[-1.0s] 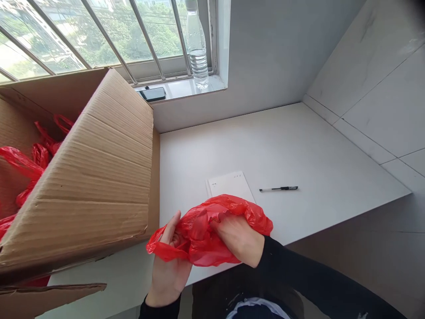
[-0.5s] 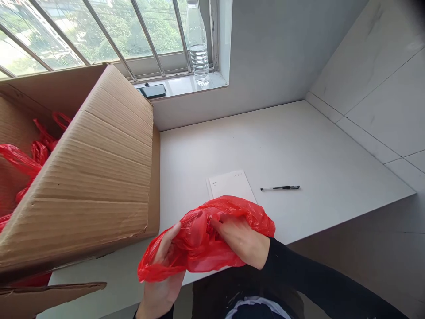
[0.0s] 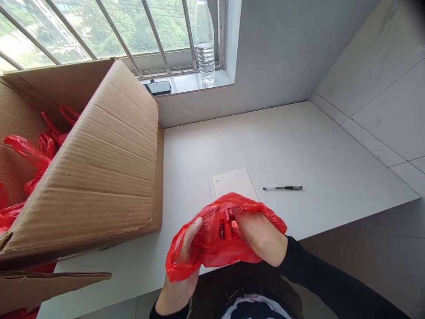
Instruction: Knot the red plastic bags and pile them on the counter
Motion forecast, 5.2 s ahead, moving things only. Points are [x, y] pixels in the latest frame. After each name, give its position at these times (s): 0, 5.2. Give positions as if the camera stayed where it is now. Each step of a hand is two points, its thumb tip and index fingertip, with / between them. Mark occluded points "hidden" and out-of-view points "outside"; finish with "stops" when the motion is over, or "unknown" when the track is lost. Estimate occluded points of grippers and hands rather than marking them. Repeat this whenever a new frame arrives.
red plastic bag with small items: [222, 235] [218, 272]
right hand: [237, 221]/[230, 223] [242, 254]/[223, 238]

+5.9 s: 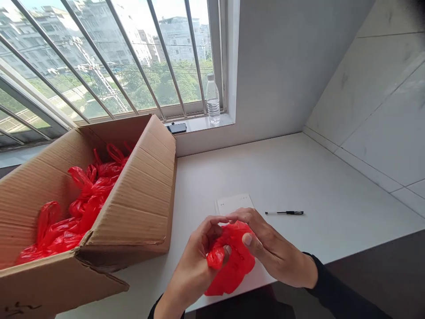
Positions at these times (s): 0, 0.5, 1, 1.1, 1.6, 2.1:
left hand: [233, 243]/[232, 227] [212, 240]/[227, 228] [216, 242]/[223, 232] [217, 243]/[223, 232] [203, 270]/[208, 245] [229, 268]/[234, 243]
right hand: [242, 235]/[226, 221] [231, 230]/[223, 227] [225, 236]/[216, 237] [223, 238]/[219, 242] [248, 222]/[254, 236] [241, 258]/[231, 238]

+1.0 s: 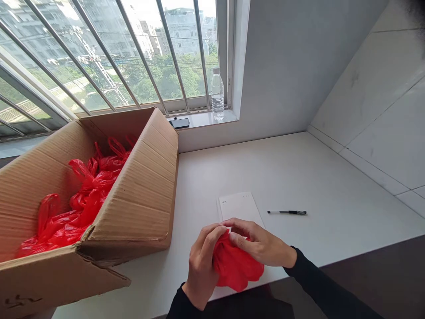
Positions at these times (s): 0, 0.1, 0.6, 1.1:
red plastic bag with small items: [236, 264] [236, 265] [235, 260] [231, 256]
left hand: [219, 240]/[227, 230] [220, 240]/[227, 230] [204, 266]/[210, 242] [231, 265]/[237, 241]
right hand: [229, 234]/[219, 234] [227, 236]/[222, 240] [252, 221]/[257, 235] [243, 255]/[233, 236]

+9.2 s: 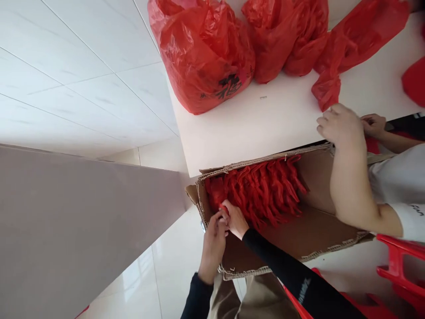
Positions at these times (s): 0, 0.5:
right hand: [251, 183]/[250, 181] [228, 182]/[228, 183]

